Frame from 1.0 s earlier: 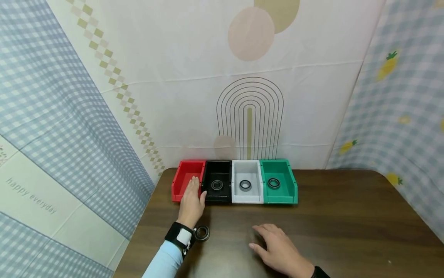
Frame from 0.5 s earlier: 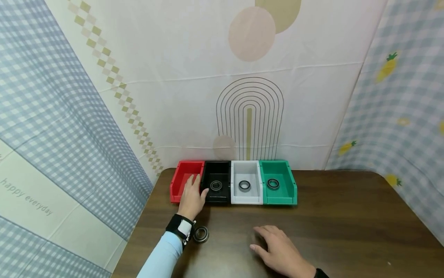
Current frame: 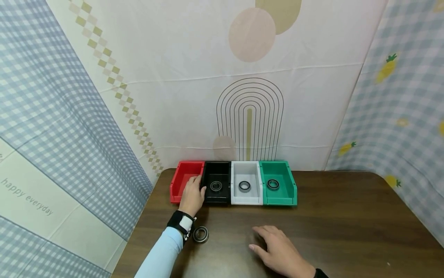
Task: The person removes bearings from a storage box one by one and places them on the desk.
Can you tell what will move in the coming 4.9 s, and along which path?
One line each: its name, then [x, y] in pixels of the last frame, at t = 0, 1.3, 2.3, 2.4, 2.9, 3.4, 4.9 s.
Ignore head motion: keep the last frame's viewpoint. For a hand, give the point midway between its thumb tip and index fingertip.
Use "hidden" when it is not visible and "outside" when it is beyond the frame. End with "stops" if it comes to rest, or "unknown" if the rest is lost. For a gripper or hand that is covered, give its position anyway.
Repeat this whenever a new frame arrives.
right hand: [252, 239] [250, 241] [231, 225] [228, 224] [218, 211] [216, 205] [211, 190]

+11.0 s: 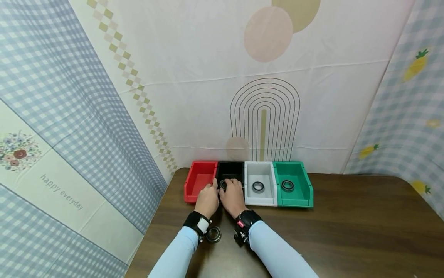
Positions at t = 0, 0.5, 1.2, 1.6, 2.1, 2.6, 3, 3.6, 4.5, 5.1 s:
metal ball bearing with black seal: [224, 185] [225, 186] [231, 196] [237, 211] [244, 227] [245, 232] stops
right hand: [224, 184] [224, 186] [230, 196] [237, 209] [243, 225] [243, 232] stops

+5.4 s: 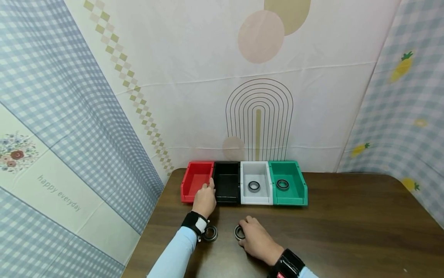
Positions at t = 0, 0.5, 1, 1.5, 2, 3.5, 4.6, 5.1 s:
left hand: [216, 184] [216, 183] [216, 184] [216, 184] [215, 184] [224, 189] [236, 212] [236, 207]
right hand: [240, 233] [240, 234] [244, 225] [257, 222] [257, 223] [263, 221] stops

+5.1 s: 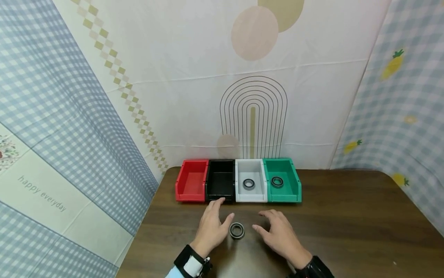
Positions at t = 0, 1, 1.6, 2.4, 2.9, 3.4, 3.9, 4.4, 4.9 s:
left hand: [231, 205] [235, 194] [238, 180] stops
right hand: [258, 220] [260, 221] [262, 221] [261, 222] [262, 223] [259, 224] [260, 222] [260, 217] [253, 207]

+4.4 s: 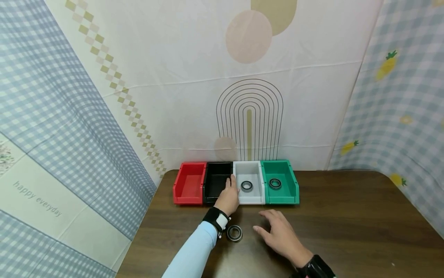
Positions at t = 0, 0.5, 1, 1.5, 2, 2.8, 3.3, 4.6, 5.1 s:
right hand: [258, 219] [251, 209] [245, 199] [243, 191] [242, 186] stops

